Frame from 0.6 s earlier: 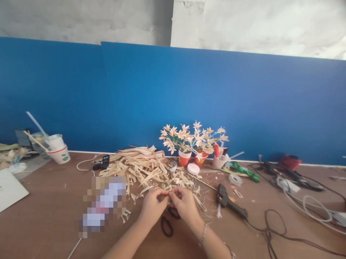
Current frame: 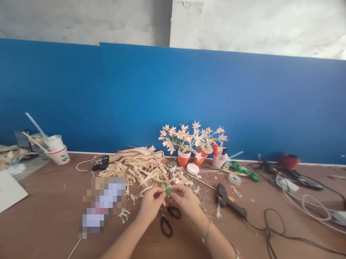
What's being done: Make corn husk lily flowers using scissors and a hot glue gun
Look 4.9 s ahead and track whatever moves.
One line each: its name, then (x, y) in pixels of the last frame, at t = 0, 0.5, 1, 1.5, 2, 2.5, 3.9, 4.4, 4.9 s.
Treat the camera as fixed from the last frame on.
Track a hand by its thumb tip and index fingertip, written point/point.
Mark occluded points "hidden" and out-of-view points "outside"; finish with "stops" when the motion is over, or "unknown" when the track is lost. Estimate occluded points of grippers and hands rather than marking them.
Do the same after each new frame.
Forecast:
black-handled scissors: (165, 214) (165, 214) (165, 214) (172, 207) (180, 203) (176, 201) (166, 203) stops
corn husk flower with green ribbon: (166, 195) (166, 197) (162, 192) (160, 187) (156, 184) (158, 183) (160, 190) stops
left hand: (165, 193)/(168, 194) (167, 193)/(167, 198) (162, 187)/(162, 191) (158, 184)/(157, 183) (153, 181)/(153, 179) (154, 182)/(154, 180) (156, 183)/(156, 183) stops
right hand: (168, 193)/(168, 191) (172, 193)/(168, 193) (173, 211)/(168, 209) (179, 210)/(174, 209) (178, 209)/(176, 201) (174, 208)/(172, 199) (160, 209)/(161, 198) (160, 207)/(158, 197) (160, 208)/(159, 196)

